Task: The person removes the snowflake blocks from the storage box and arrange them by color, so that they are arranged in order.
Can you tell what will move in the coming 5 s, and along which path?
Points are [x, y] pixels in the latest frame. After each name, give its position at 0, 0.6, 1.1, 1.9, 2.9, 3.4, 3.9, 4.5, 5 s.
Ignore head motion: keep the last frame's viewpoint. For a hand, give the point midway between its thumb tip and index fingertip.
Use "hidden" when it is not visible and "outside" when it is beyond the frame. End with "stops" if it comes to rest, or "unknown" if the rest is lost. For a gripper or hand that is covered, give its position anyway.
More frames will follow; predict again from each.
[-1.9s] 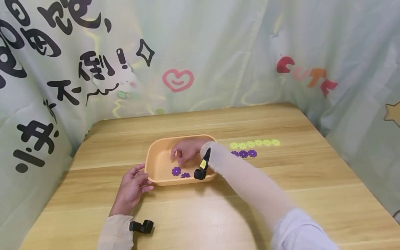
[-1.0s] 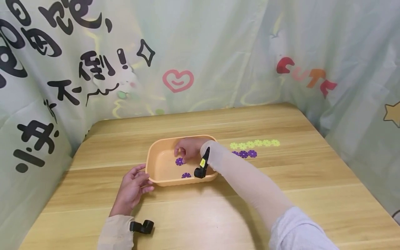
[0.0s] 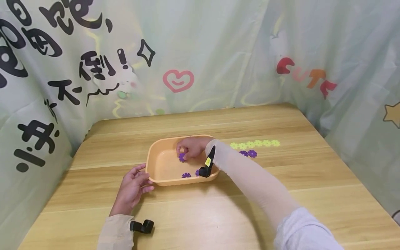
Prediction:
purple snowflake block: [182, 157] [193, 147] [206, 140] [233, 138] [257, 145] [260, 149] [262, 151] stops
right hand: [185, 158] [195, 147] [208, 140] [234, 141] [259, 147] [263, 151] [263, 154] [264, 154] [257, 147]

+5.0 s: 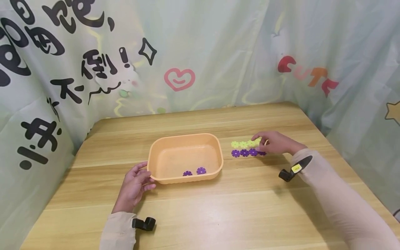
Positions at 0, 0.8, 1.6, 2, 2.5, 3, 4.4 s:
purple snowflake block: [201, 171] [201, 171] [201, 171] [201, 171] [200, 171] [200, 171] [190, 158]
right hand: [258, 145] [223, 137] [200, 153] [197, 164] [199, 165] [199, 165] [194, 159]

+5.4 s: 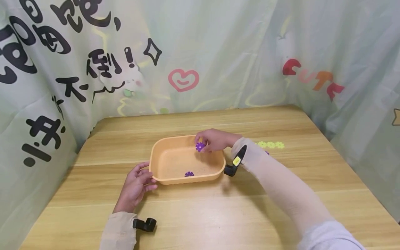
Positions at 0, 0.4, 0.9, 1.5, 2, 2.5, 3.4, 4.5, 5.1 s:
purple snowflake block: [200, 147] [214, 141] [235, 141] [257, 144] [270, 147] [275, 150] [273, 153] hidden [273, 154]
right hand: [202, 149] [216, 144] [237, 144] [260, 147] [273, 149] [279, 152] [276, 155] [269, 152] [242, 146]

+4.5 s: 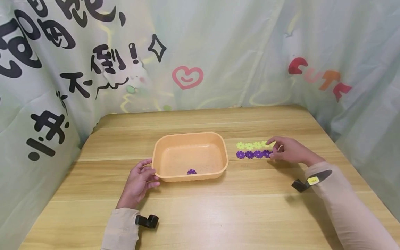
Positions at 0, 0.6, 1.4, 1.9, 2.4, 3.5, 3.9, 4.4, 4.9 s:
purple snowflake block: [192, 172] [192, 172] [192, 172] [192, 172] [192, 172] [194, 165] [193, 160] [192, 160] [193, 155]
right hand: [273, 152] [245, 145] [210, 146] [200, 153] [194, 162] [196, 159] [195, 156] [195, 160] [199, 156]

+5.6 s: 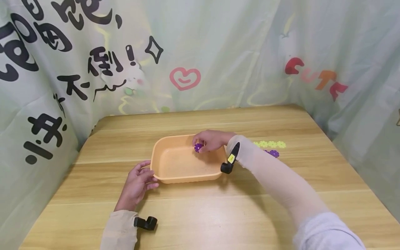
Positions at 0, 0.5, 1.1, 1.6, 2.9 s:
purple snowflake block: [199, 147] [209, 139] [238, 132] [260, 137] [283, 151]
right hand: [200, 150] [211, 141] [240, 135] [263, 138] [287, 153]

